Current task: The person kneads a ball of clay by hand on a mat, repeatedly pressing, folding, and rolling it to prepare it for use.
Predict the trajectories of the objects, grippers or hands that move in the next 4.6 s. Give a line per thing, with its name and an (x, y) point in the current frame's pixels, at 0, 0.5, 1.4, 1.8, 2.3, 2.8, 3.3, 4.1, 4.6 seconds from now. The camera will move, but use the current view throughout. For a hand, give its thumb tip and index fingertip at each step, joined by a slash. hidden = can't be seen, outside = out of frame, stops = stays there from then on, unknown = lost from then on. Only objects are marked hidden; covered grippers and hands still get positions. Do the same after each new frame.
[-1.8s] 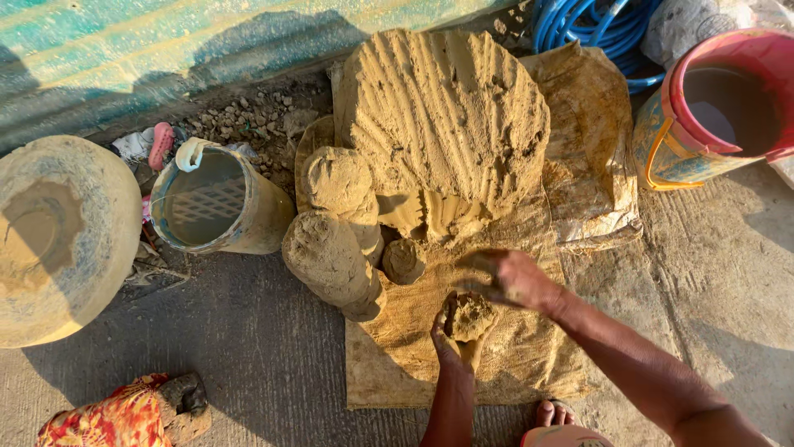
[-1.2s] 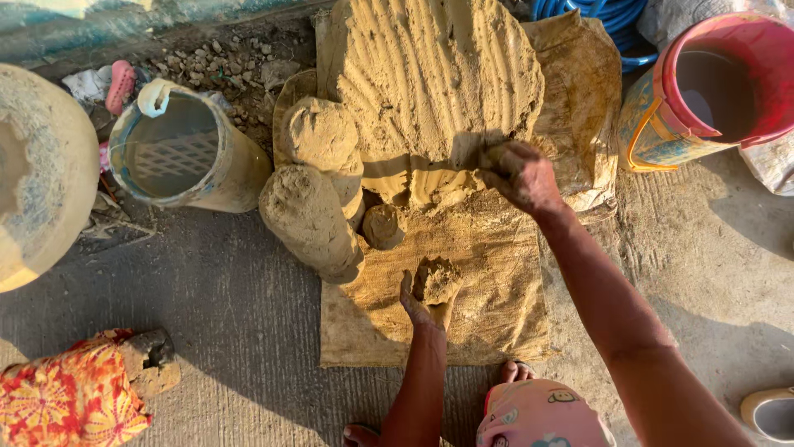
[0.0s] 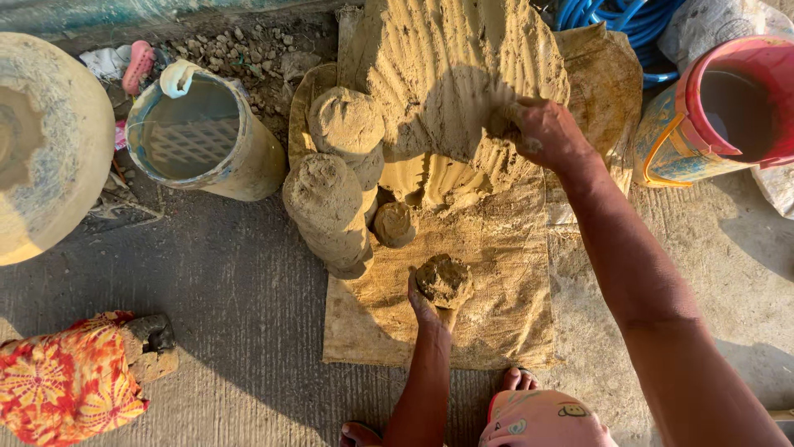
ball of wet clay: (443, 279) (441, 268) (478, 273) (478, 280) (481, 267) (453, 284) (447, 267) (405, 205) (391, 208)
left hand: (410, 271)/(430, 262) (403, 262)/(426, 246) (428, 259)/(457, 235) (434, 256)/(458, 233) (430, 258)/(461, 220) (419, 265)/(441, 247) (412, 267)/(430, 246) (374, 261)/(392, 244) (377, 256)/(388, 243)
right hand: (511, 132)/(507, 119) (486, 279)/(463, 266) (517, 263)/(492, 231) (508, 274)/(487, 240) (554, 258)/(525, 201) (497, 125)/(508, 42) (488, 184)/(481, 166) (425, 238)/(401, 214) (407, 222)/(397, 181)

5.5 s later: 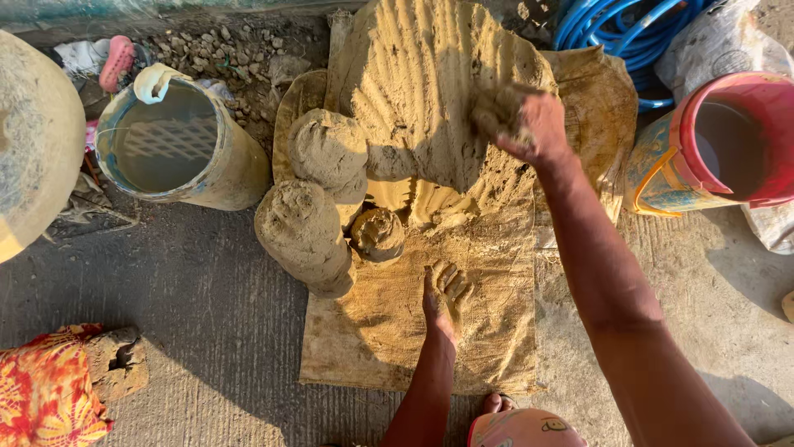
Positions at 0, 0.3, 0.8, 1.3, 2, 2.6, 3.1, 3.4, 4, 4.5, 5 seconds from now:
ball of wet clay: (496, 118) (456, 288) (455, 298) (455, 296) (434, 303) (437, 307) (443, 308) (448, 308) (441, 305) (437, 305) (444, 308)
left hand: (433, 275)/(436, 263) (429, 268)/(455, 265) (432, 287)/(451, 285) (428, 285)/(449, 274) (405, 293)/(422, 280) (402, 301)/(422, 286) (408, 293)/(434, 273) (425, 298)/(435, 272) (401, 297)/(424, 271) (410, 306)/(422, 275) (422, 313)/(428, 281)
right hand: (488, 130)/(485, 101) (467, 306)/(459, 260) (505, 80)/(519, 42) (499, 259)/(494, 231) (511, 134)/(555, 79) (491, 284)/(494, 258) (466, 317)/(462, 297) (471, 308)/(468, 292) (508, 292)/(508, 289) (478, 312)/(473, 296) (479, 321)/(474, 289)

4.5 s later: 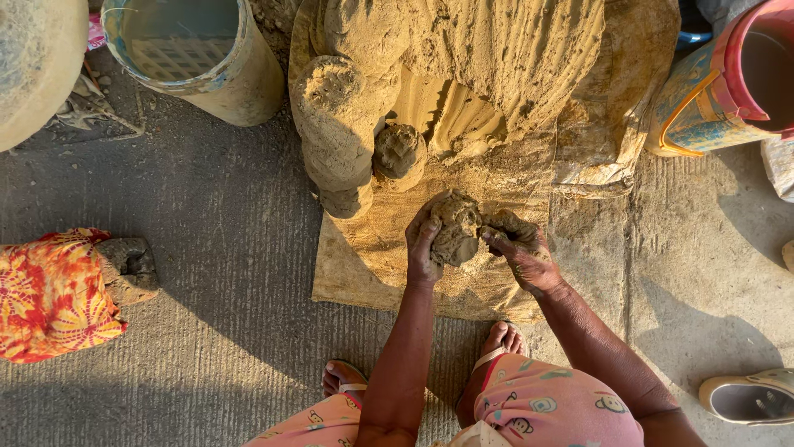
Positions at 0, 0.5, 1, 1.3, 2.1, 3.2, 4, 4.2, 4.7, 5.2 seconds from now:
ball of wet clay: (453, 227) (460, 231) (420, 232) (428, 232) (428, 228) (494, 205) (506, 227) (498, 216) (474, 221) (398, 145)
left hand: (429, 222)/(441, 195) (440, 230)/(447, 201) (378, 231)/(396, 208) (384, 231)/(400, 209) (383, 228)/(402, 206) (444, 188)/(474, 157) (456, 187)/(493, 175) (449, 195)/(483, 173) (429, 214)/(450, 203) (384, 201)/(394, 190)
right hand: (492, 238)/(489, 223) (492, 248)/(489, 218) (716, 191)/(712, 191) (721, 157)/(695, 165) (729, 23)/outside (553, 199)/(531, 159) (563, 195)/(531, 166) (616, 178)/(572, 131) (504, 209)/(503, 183) (393, 131)/(409, 106)

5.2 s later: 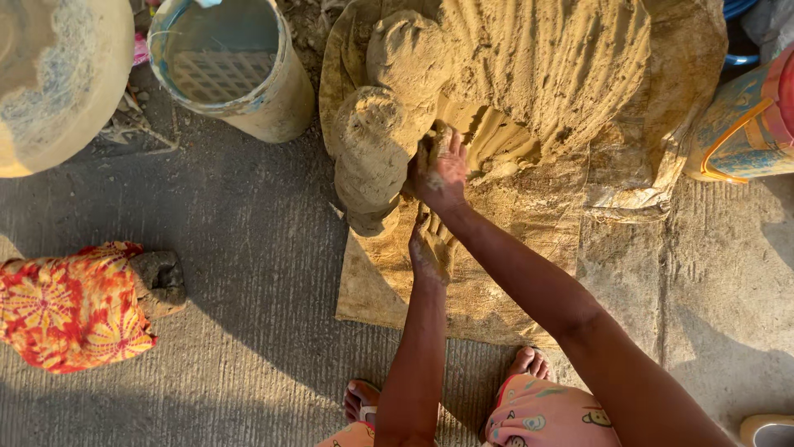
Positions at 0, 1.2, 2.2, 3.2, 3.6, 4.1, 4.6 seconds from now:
ball of wet clay: hidden hidden (492, 228) (484, 288) (480, 280) (493, 284) (479, 272)
left hand: (415, 217)/(423, 205) (474, 221)/(479, 213) (473, 222)/(477, 209) (460, 247)/(482, 240) (450, 258)/(472, 249) (461, 262)/(485, 255) (450, 256)/(471, 247)
right hand: (426, 148)/(442, 124) (472, 1)/outside outside (504, 288)/(495, 277) (599, 98)/(593, 74) (635, 136)/(658, 102) outside

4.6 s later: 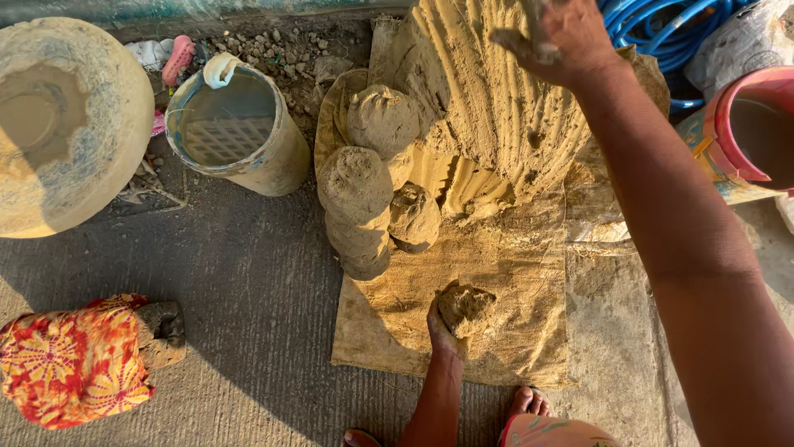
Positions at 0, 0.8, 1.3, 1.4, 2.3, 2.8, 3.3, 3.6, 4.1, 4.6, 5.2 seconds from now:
ball of wet clay: (465, 309) (470, 287) (466, 293) (470, 289) (508, 277) (519, 279) (508, 298) (509, 283) (466, 289) (457, 281) (465, 291)
left hand: (436, 295)/(456, 286) (427, 280)/(449, 274) (431, 273)/(450, 259) (436, 270)/(454, 257) (454, 263)/(485, 236) (458, 260)/(493, 238) (459, 253)/(486, 229) (458, 263)/(490, 242) (433, 277)/(453, 261) (425, 277)/(444, 260) (432, 273)/(456, 260)
right hand: (524, 44)/outside (511, 232)/(509, 217) (487, 311)/(474, 287) (556, 266)/(535, 254) (624, 239)/(577, 193) (590, 267)/(554, 229) (547, 269)/(513, 245) (565, 274)/(536, 230) (489, 155)/(499, 78) (505, 217)/(486, 192) (510, 300)/(496, 276)

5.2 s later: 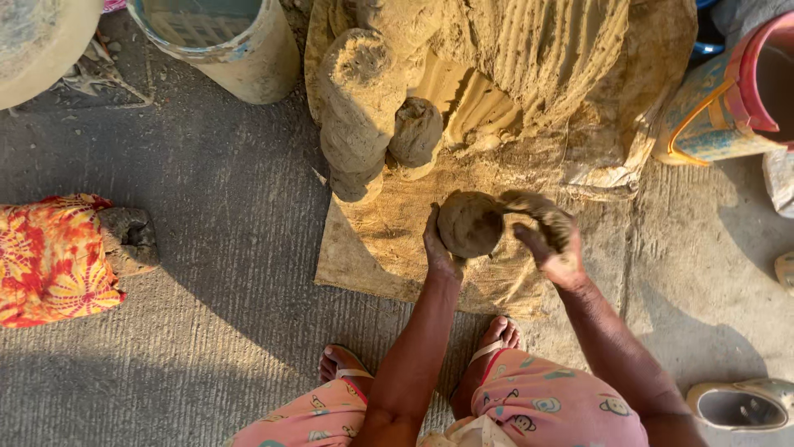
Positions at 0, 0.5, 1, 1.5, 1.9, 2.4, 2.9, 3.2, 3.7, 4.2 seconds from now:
ball of wet clay: (470, 223) (505, 170) (431, 118) (441, 98) stops
ball of wet clay: hidden hidden hidden hidden hidden (522, 18) (491, 201) (483, 237) (476, 224) (475, 223)
left hand: (432, 208)/(456, 199) (426, 115)/(362, 41) (398, 107)/(356, 38) (395, 159)/(329, 119) (476, 211)/(463, 178) (478, 198)/(472, 174) (461, 184)/(487, 178) (451, 213)/(478, 217) (450, 200)/(473, 202) (445, 209)/(475, 206)
right hand: (511, 239)/(500, 215) (566, 144)/(516, 132) (470, 77)/(468, 85) outside outside (502, 23)/(507, 1) (564, 101)/(572, 79) (585, 14)/outside (541, 115)/(544, 108) (499, 233)/(492, 213)

